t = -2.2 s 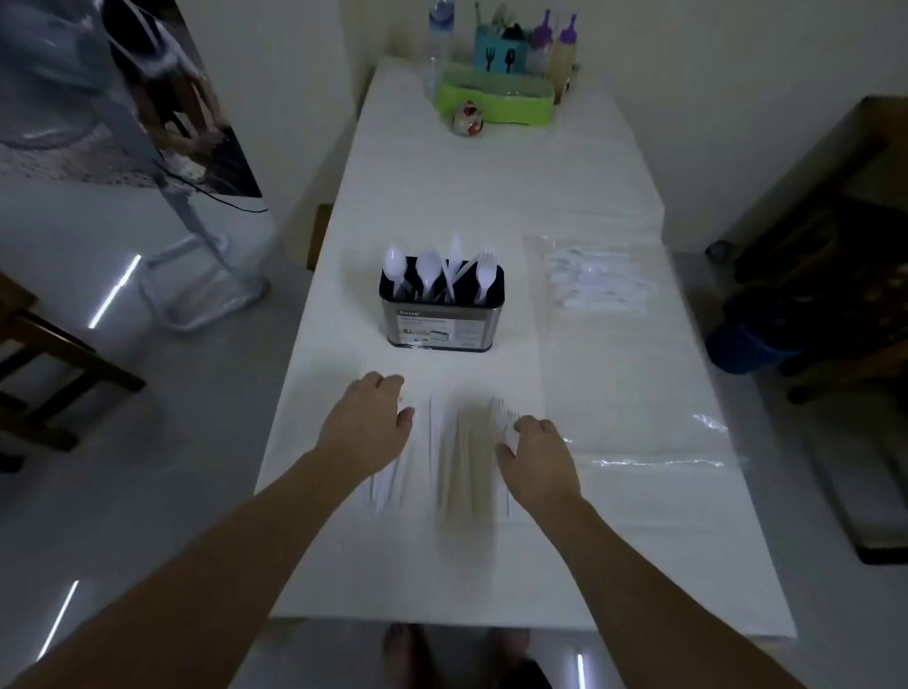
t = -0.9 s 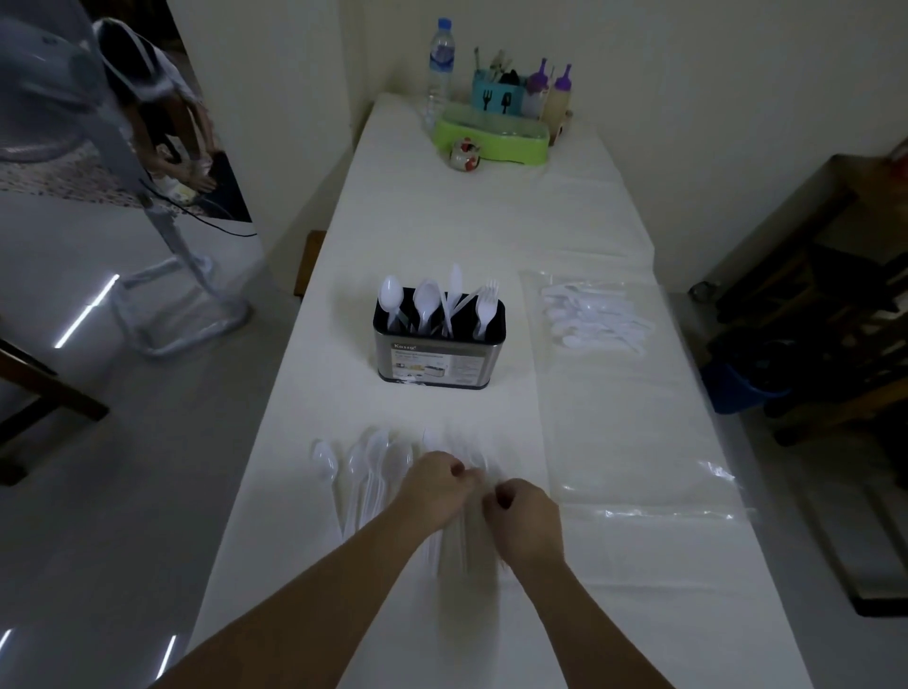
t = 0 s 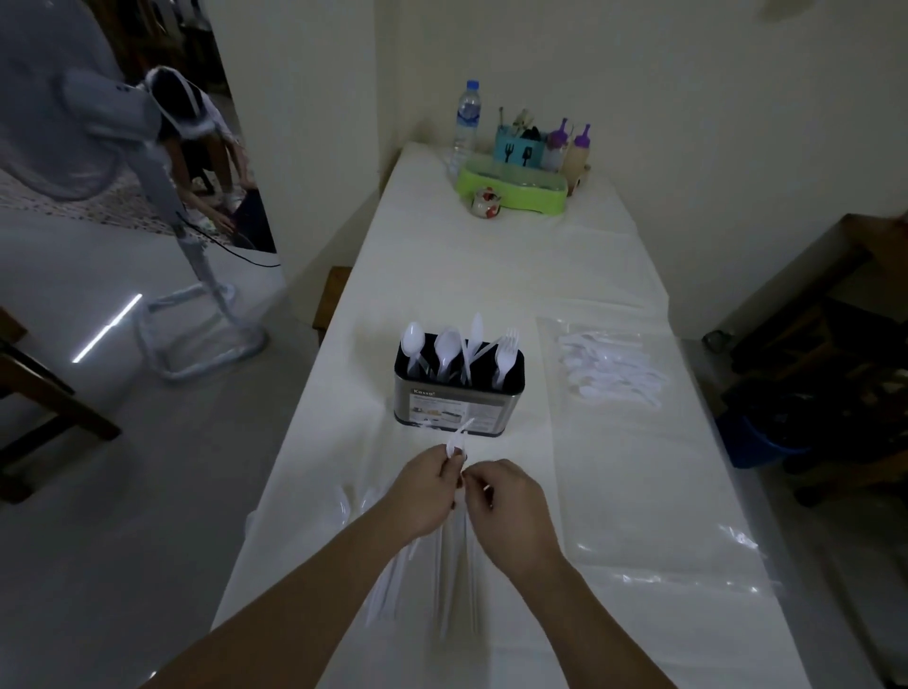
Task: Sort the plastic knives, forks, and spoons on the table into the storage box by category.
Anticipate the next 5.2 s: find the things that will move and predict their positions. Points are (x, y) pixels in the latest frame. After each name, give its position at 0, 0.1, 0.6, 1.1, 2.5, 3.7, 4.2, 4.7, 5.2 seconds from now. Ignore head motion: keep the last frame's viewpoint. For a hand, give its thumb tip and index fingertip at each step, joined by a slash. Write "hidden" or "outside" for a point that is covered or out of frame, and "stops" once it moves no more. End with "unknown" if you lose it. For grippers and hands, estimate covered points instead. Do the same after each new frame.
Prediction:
bunch of white plastic forks: (458, 449) (466, 442) (481, 413) (516, 341) (507, 358) stops
bunch of white plastic knives: (455, 565) (455, 565) (455, 565) (455, 565) (455, 565) (455, 565) (438, 546) (412, 529) (420, 521)
left hand: (459, 451)/(461, 474) (464, 448)/(470, 463) (479, 429)/(484, 383) (514, 354)/(509, 351) (450, 434)/(464, 390) (418, 545)/(410, 536) (440, 523)/(429, 555) (409, 510)/(412, 517) (423, 510)/(424, 525)
right hand: (474, 481)/(462, 484) (482, 440)/(483, 437) (495, 402)/(492, 397) (525, 346)/(528, 335) (509, 374)/(523, 350) (474, 570)/(480, 575) (435, 574)/(434, 581) (454, 574)/(455, 585) (419, 531)/(429, 561)

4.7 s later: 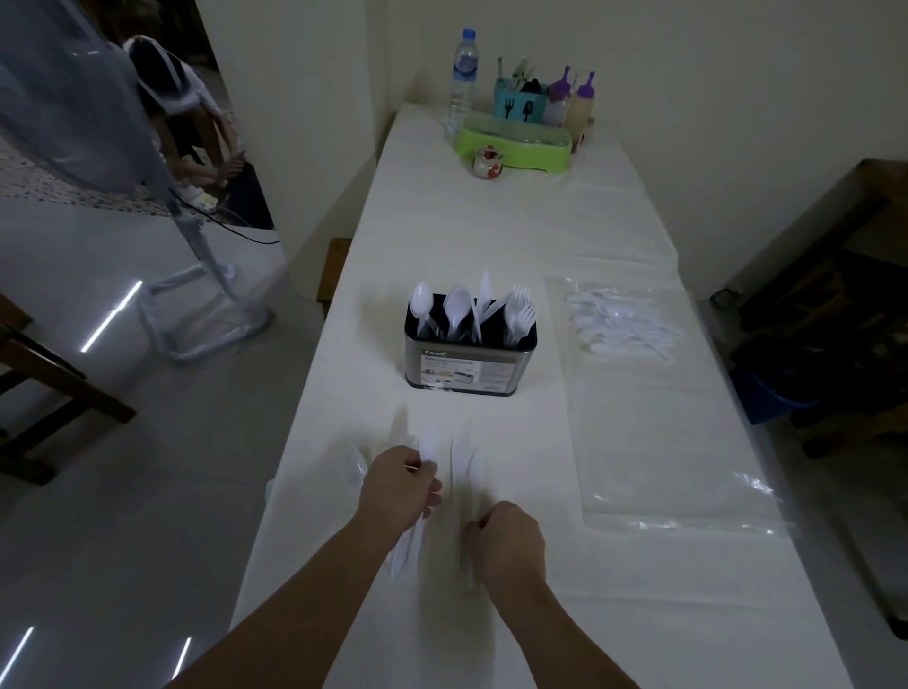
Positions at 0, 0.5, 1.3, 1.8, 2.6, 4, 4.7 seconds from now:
bunch of white plastic knives: (430, 486) (438, 477) (391, 462) (440, 439) (476, 383) (513, 304) (491, 313)
left hand: (426, 468)/(430, 474) (441, 467)/(442, 481) (392, 454)/(398, 460) (439, 443)/(436, 459) (475, 380)/(494, 382) (452, 376)/(453, 338) (452, 377)/(450, 333)
right hand: (473, 527)/(475, 537) (438, 487)/(449, 515) (457, 509)/(460, 510) (435, 462)/(439, 471) (488, 358)/(492, 349) (540, 256)/(536, 266) (495, 308)/(499, 304)

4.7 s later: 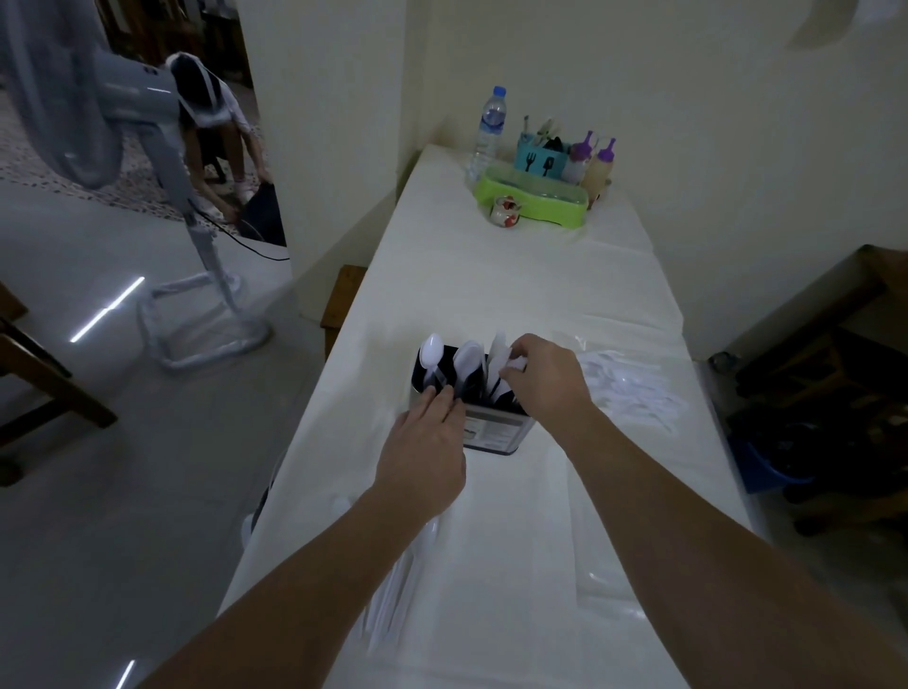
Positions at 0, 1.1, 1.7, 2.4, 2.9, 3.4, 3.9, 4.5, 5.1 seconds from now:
bunch of white plastic spoons: (396, 582) (396, 582) (396, 582) (369, 572) (383, 562) (386, 559) (388, 546) (385, 546) (375, 548)
left hand: (456, 437)/(458, 389) (416, 439)/(424, 386) (335, 523)/(324, 520) (345, 555)/(330, 565) (369, 552)/(355, 551) (363, 538)/(348, 544) (383, 543)/(370, 547) (385, 545)/(373, 561) (375, 533)/(365, 536)
right hand: (506, 369)/(510, 365) (491, 456)/(499, 415) (427, 583)/(435, 576) (399, 578)/(419, 591) (410, 584)/(414, 605) (424, 579)/(430, 587) (418, 559)/(426, 576) (410, 571)/(410, 588) (417, 554)/(425, 567)

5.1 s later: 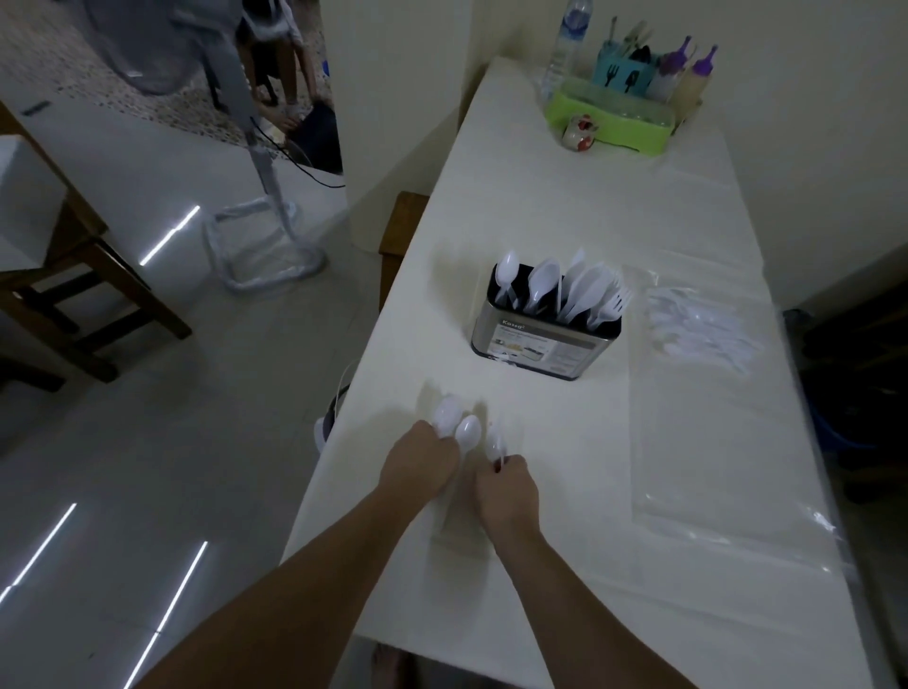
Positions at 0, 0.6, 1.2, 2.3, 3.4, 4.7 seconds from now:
bunch of white plastic spoons: (457, 440) (454, 422) (495, 388) (517, 397) (539, 334) (578, 320)
left hand: (445, 436)/(434, 439) (454, 437)/(448, 450) (504, 404)/(499, 423) (539, 408)/(535, 408) (536, 372)/(530, 374) (583, 349)/(570, 341)
right hand: (483, 458)/(489, 471) (505, 456)/(497, 474) (520, 426)/(504, 439) (507, 344)/(507, 347) (517, 315)/(541, 324) (567, 309)/(565, 305)

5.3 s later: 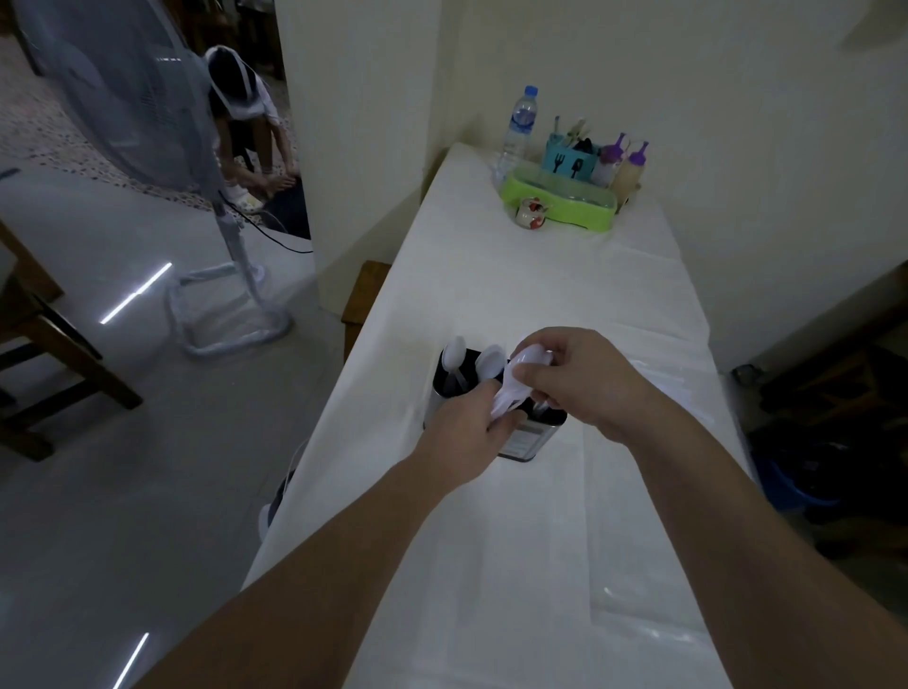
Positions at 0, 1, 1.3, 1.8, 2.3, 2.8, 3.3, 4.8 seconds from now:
bunch of white plastic spoons: (515, 384) (539, 357) (535, 348) (526, 356) (531, 359) (508, 361) (497, 371) (490, 377)
left hand: (523, 409)/(508, 406) (476, 399)/(484, 386) (482, 393)/(483, 389) (471, 388)/(474, 376) (490, 398)/(487, 397) (482, 392)/(481, 400) (477, 399)/(483, 397) (469, 403)/(481, 396)
right hand: (521, 367)/(515, 367) (567, 327)/(562, 324) (558, 318)/(555, 314) (555, 330)/(552, 329) (550, 333)/(549, 329) (510, 343)/(506, 333) (491, 380)/(498, 344) (514, 375)/(508, 373)

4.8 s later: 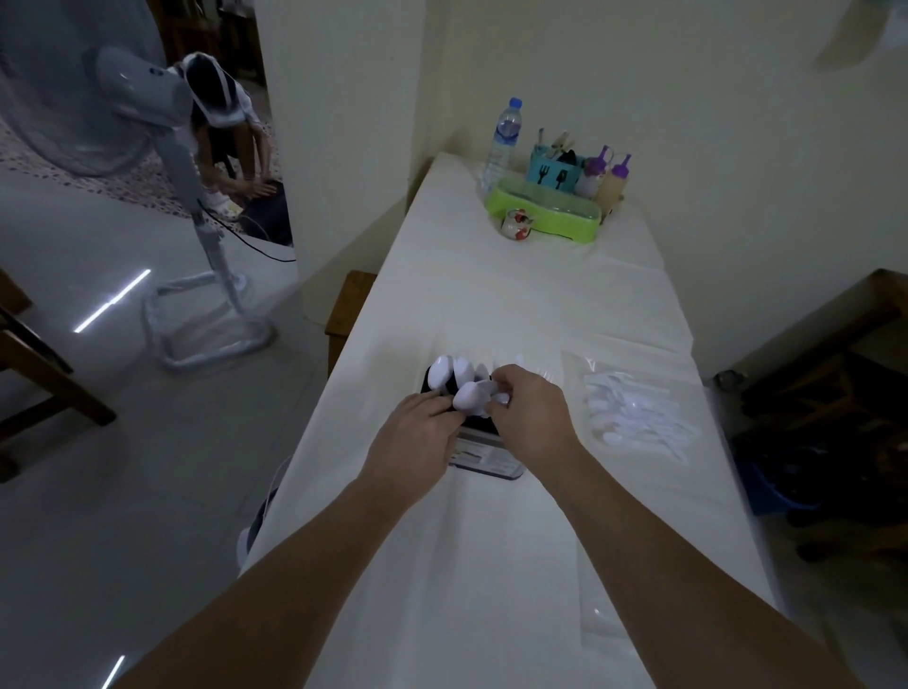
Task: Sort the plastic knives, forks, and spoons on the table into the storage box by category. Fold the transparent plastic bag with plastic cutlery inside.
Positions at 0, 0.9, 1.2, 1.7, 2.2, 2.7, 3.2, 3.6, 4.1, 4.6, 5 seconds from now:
transparent plastic bag with cutlery: (653, 480) (653, 480) (653, 480) (653, 480) (657, 495) (658, 503) (654, 523) (600, 551) (573, 573) (569, 576) (580, 575)
left hand: (456, 424)/(467, 416) (541, 515)/(539, 487) (612, 555)/(612, 519) (618, 599)/(610, 566) (606, 616)/(600, 575) (610, 592)/(601, 538) (563, 576)/(530, 544) (481, 563)/(440, 589) (432, 606)/(443, 615) (432, 654)/(447, 663) (435, 630)/(431, 627)
right hand: (501, 394)/(495, 392) (645, 529)/(649, 474) (704, 575)/(710, 521) (713, 615)/(714, 565) (711, 636)/(692, 586) (720, 635)/(706, 632) (689, 644)/(682, 646) (581, 675)/(576, 675) (491, 652)/(497, 666) (491, 662)/(494, 678) (520, 665)/(518, 646)

